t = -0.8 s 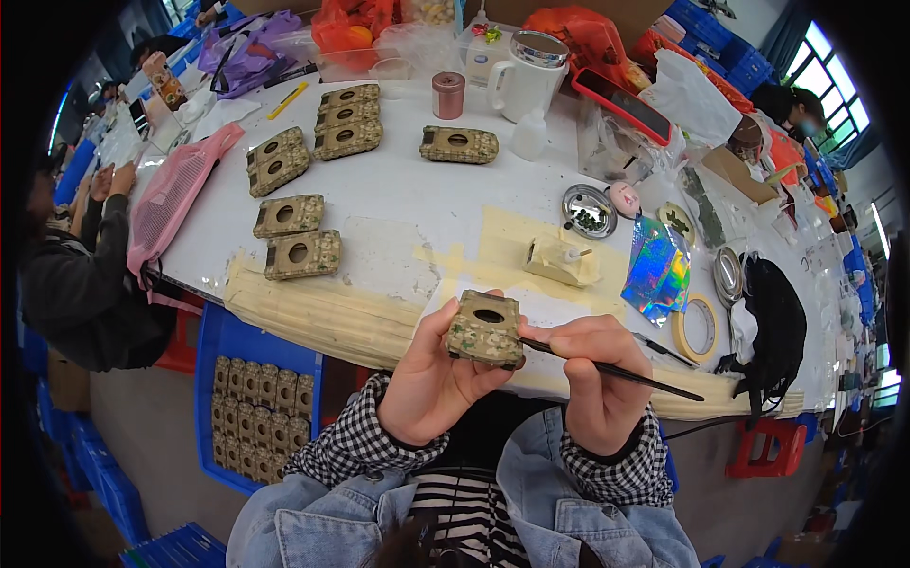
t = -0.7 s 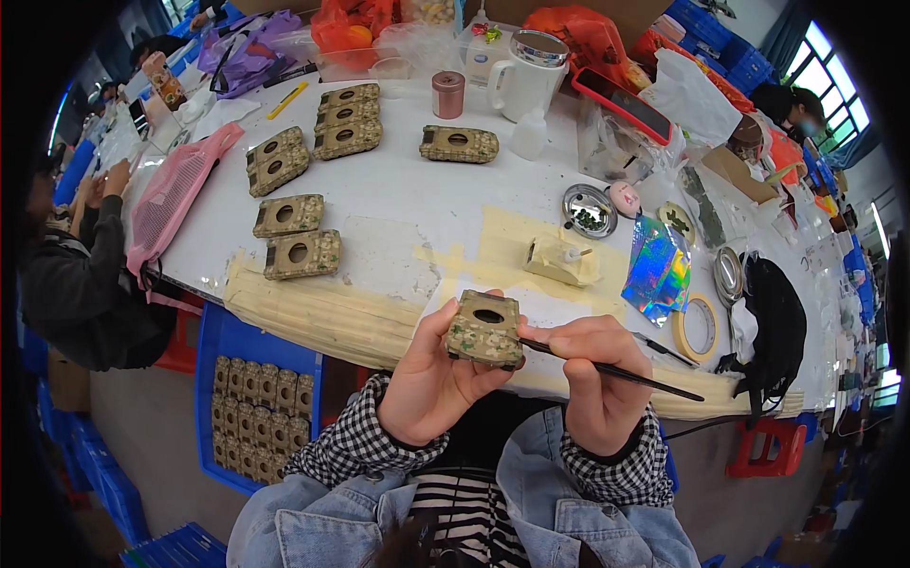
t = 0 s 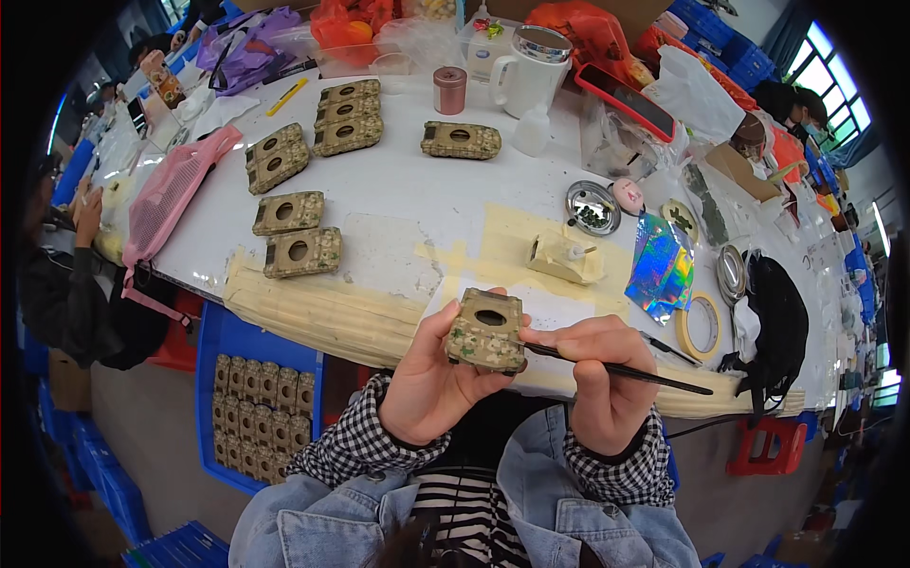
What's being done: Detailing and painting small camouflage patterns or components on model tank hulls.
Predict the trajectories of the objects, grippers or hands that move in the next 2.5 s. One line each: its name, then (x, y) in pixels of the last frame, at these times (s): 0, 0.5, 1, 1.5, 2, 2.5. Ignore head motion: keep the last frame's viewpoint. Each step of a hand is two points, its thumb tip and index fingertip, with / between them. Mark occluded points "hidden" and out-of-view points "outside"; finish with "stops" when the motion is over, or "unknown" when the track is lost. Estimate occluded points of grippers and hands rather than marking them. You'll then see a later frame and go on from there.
thin black paintbrush: (616, 369) (614, 369) (611, 370) (611, 370) (612, 371) (637, 357)
right hand: (572, 364)/(564, 346) (569, 367)/(559, 349) (566, 366)/(557, 348) (566, 365)/(557, 350) (565, 368)/(556, 353) (625, 356)/(602, 341)

